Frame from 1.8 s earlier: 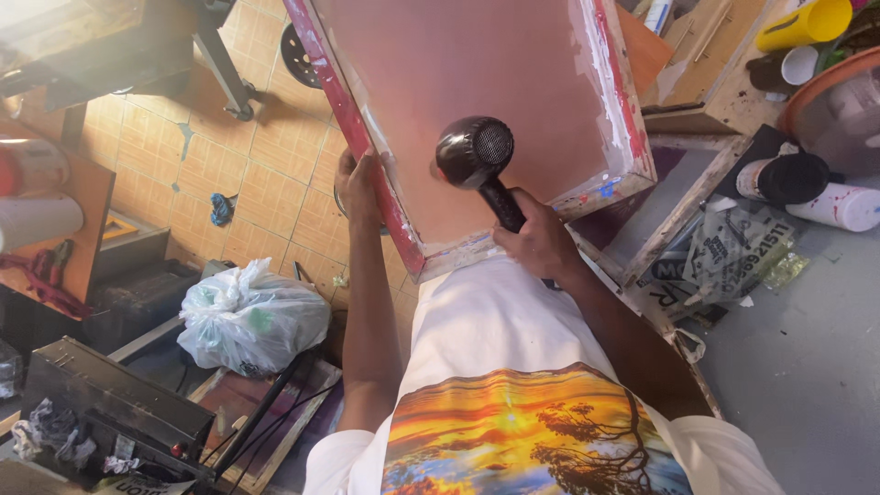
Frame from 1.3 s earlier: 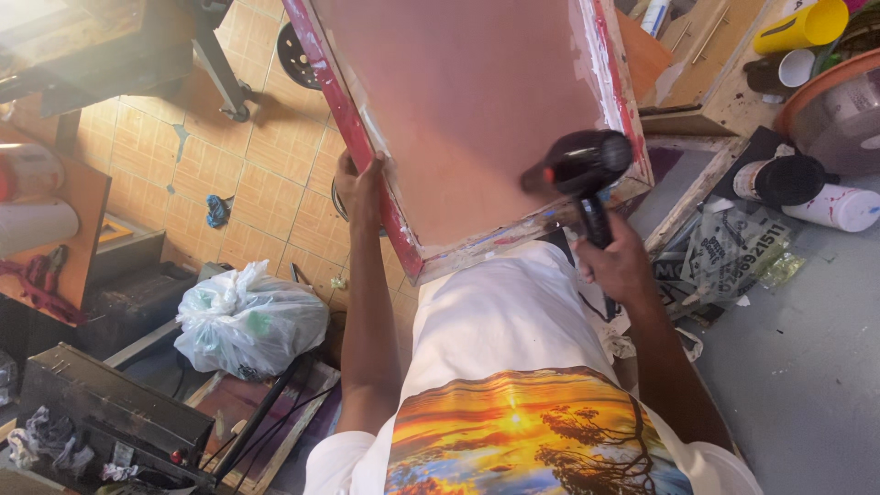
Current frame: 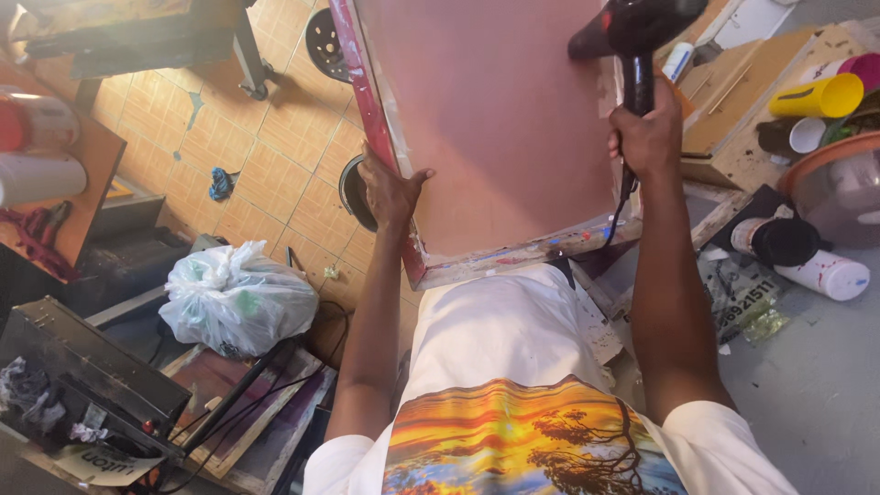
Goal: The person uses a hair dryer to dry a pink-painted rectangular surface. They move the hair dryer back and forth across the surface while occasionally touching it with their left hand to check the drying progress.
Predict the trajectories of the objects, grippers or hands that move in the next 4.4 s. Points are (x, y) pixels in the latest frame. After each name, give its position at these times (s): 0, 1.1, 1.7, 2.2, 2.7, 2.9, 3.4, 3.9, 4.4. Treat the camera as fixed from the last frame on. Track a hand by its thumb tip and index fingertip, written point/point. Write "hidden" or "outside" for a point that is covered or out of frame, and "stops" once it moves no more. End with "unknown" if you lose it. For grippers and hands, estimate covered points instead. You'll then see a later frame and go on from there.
black hair dryer: (635, 34) (428, 102) (471, 178) (554, 213) (530, 217) (576, 223) (656, 180) (661, 51) (605, 0)
left hand: (433, 168)/(362, 144) (401, 154)/(382, 150) (397, 180)/(395, 160) (399, 179)/(396, 156) (398, 179)/(394, 157) (397, 179)/(393, 157) (399, 178)/(393, 157) (392, 173)/(399, 163) (412, 189)/(401, 155)
right hand: (614, 112)/(624, 85) (454, 178)/(458, 148) (485, 250)/(490, 245) (551, 279)/(554, 277) (529, 284)/(538, 282) (567, 289)/(576, 286) (621, 244)/(627, 242) (629, 125)/(644, 115) (584, 19)/(602, 7)

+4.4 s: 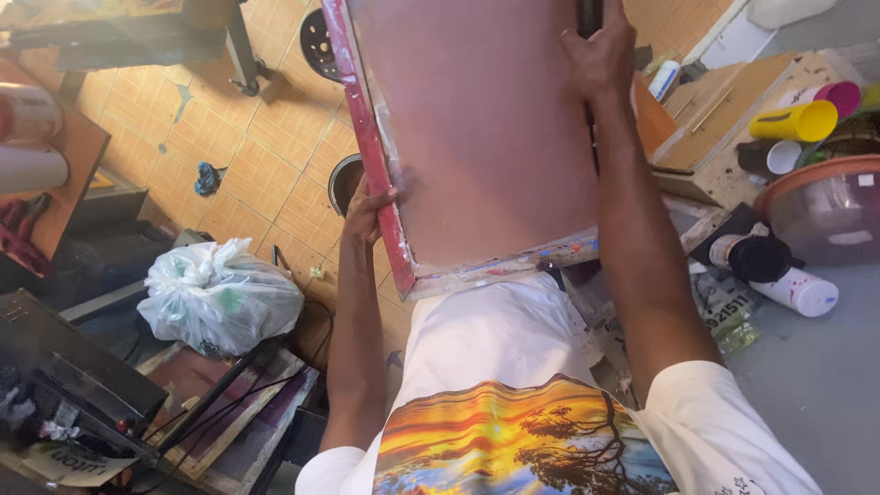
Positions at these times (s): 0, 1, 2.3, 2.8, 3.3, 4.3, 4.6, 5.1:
black hair dryer: (590, 16) (432, 108) (525, 210) (597, 231) (641, 221) (616, 222) (626, 191) (618, 116)
right hand: (569, 34)/(587, 23) (451, 178)/(456, 161) (521, 279)/(529, 268) (569, 293)/(577, 292) (612, 281)/(620, 279) (588, 280)/(596, 280) (599, 253)/(604, 252) (593, 186)/(600, 186)

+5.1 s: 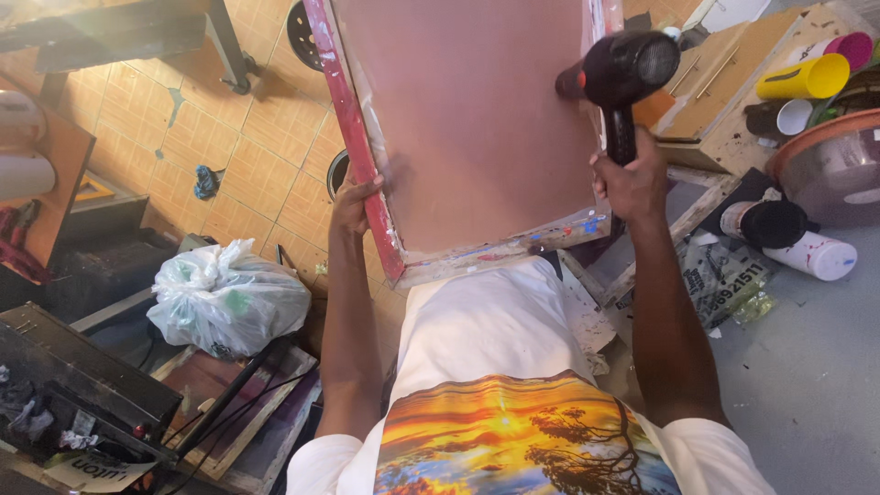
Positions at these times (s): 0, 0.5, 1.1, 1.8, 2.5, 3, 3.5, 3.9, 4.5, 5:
black hair dryer: (619, 80) outside outside outside (401, 110) (442, 194) (607, 179) (821, 195) (778, 423) (717, 208)
pink-coated screen printing frame: (474, 113) (478, 103) (476, 103) (472, 101) (482, 109) (476, 109) (467, 101) (436, 82) (518, 74) (488, 112)
left hand: (380, 181)/(365, 148) (384, 183)/(370, 146) (385, 185)/(373, 150) (383, 184)/(371, 148) (382, 184)/(367, 151) (377, 181)/(367, 150) (384, 170)/(372, 151) (334, 99)/(306, 50) (458, 224)/(456, 188) (441, 225)/(457, 209)
right hand: (596, 157)/(603, 156) (597, 47)/(614, 37) outside (467, 13)/outside (428, 189)/(430, 181) (472, 260)/(473, 254) (589, 257)/(593, 256) (712, 291)/(734, 252) (813, 445)/(847, 452) (655, 280)/(673, 245)

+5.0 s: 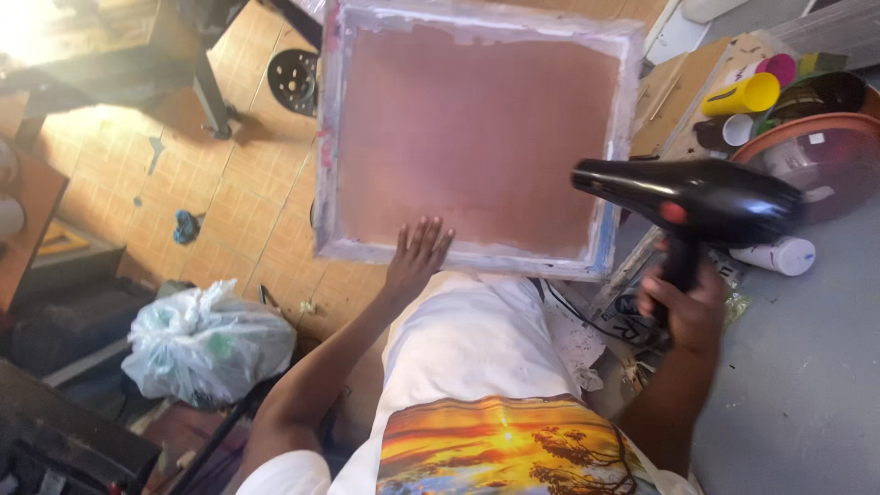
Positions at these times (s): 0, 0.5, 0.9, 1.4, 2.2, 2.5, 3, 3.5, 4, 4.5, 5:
black hair dryer: (692, 209) (502, 181) (403, 186) (540, 204) (651, 217) (636, 197) (652, 146) (700, 23) outside (544, 38) (491, 78)
pink-coated screen printing frame: (474, 140) (498, 138) (500, 141) (497, 122) (493, 121) (498, 117) (501, 110) (503, 100) (511, 100) stops
left hand: (436, 248)/(451, 231) (457, 247)/(465, 224) (439, 257)/(446, 242) (466, 244)/(460, 207) (528, 223)/(524, 172) (524, 210)/(508, 157) (520, 144)/(476, 103) (485, 100)/(440, 60) (522, 147)/(482, 104) (495, 135)/(480, 89) (514, 210)/(514, 170)
right hand: (646, 280)/(657, 247) (503, 243)/(514, 241) (426, 242)/(430, 238) (534, 268)/(540, 266) (617, 266)/(622, 263) (600, 251)/(604, 255) (611, 206)/(619, 204) (660, 94)/(668, 88) (570, 64)/(577, 60) (534, 112)/(543, 112) (498, 148)/(505, 147)

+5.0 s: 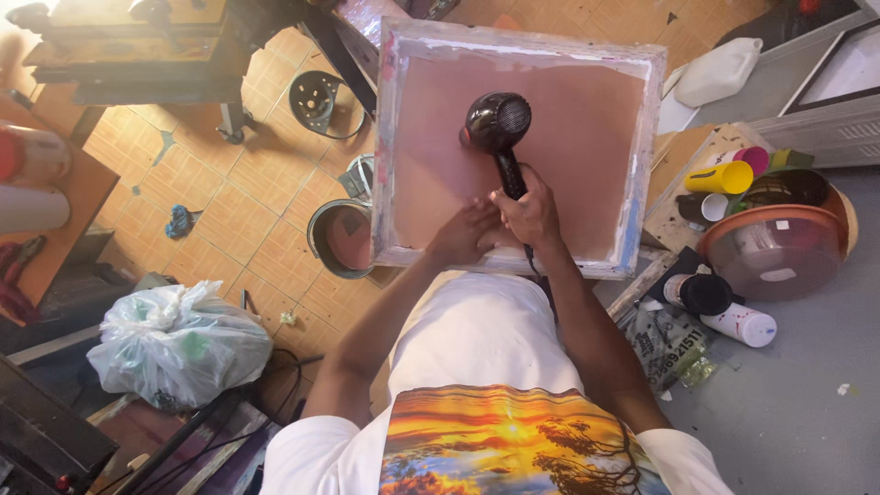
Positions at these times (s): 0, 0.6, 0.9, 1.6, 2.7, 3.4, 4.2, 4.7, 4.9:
black hair dryer: (498, 131) (429, 202) (485, 236) (558, 213) (623, 225) (616, 209) (419, 211) (525, 224) (589, 229)
pink-coated screen printing frame: (517, 151) (514, 164) (508, 175) (516, 168) (515, 155) (510, 150) (533, 166) stops
left hand: (503, 249)/(508, 213) (429, 259)/(429, 253) (418, 255)/(420, 247) (486, 245)/(488, 238) (528, 219)/(523, 191) (539, 244)/(511, 202) (456, 265)/(404, 257) (488, 249)/(439, 218) (540, 246)/(514, 194)
right hand: (496, 192)/(502, 191) (443, 254)/(452, 248) (484, 293)/(491, 290) (546, 271)/(554, 271) (607, 277)/(616, 275) (613, 269)/(618, 259) (458, 253)/(450, 235) (542, 275)/(548, 256) (599, 281)/(600, 271)

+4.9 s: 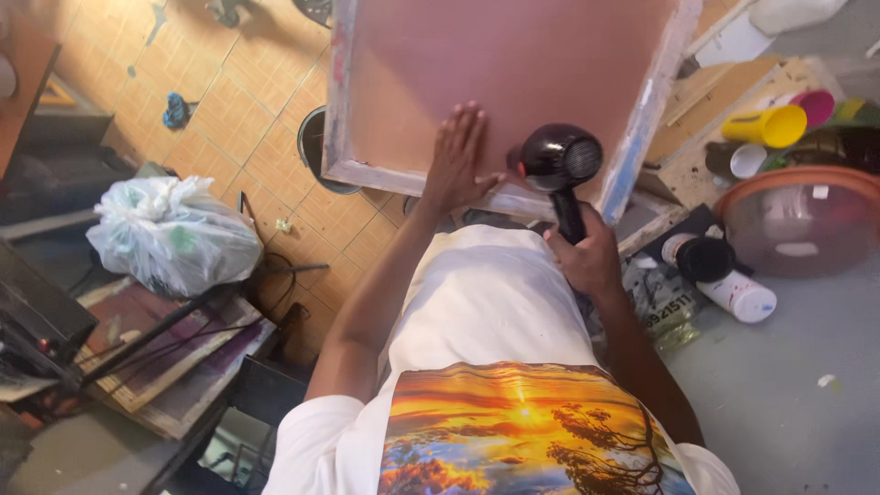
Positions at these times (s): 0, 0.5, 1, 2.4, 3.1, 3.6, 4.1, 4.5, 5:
black hair dryer: (557, 166) (645, 206) (674, 135) outside outside outside outside outside outside
pink-coated screen printing frame: (509, 71) (495, 62) (497, 55) (499, 51) (484, 41) (486, 34) (485, 37) (484, 33) (490, 40)
left hand: (508, 180)/(484, 114) (545, 174)/(541, 110) (498, 114)/(455, 65) (423, 147)/(375, 117) (401, 136)/(379, 98) (386, 132)/(377, 97) (392, 110)/(385, 67) (402, 64)/(380, 13) (432, 11)/outside
right hand: (556, 228)/(560, 216) (612, 263)/(620, 259) (623, 199)/(632, 202) (488, 87)/(498, 86) (421, 5)/outside outside outside (417, 57)/(434, 41) (482, 54)/(499, 53)

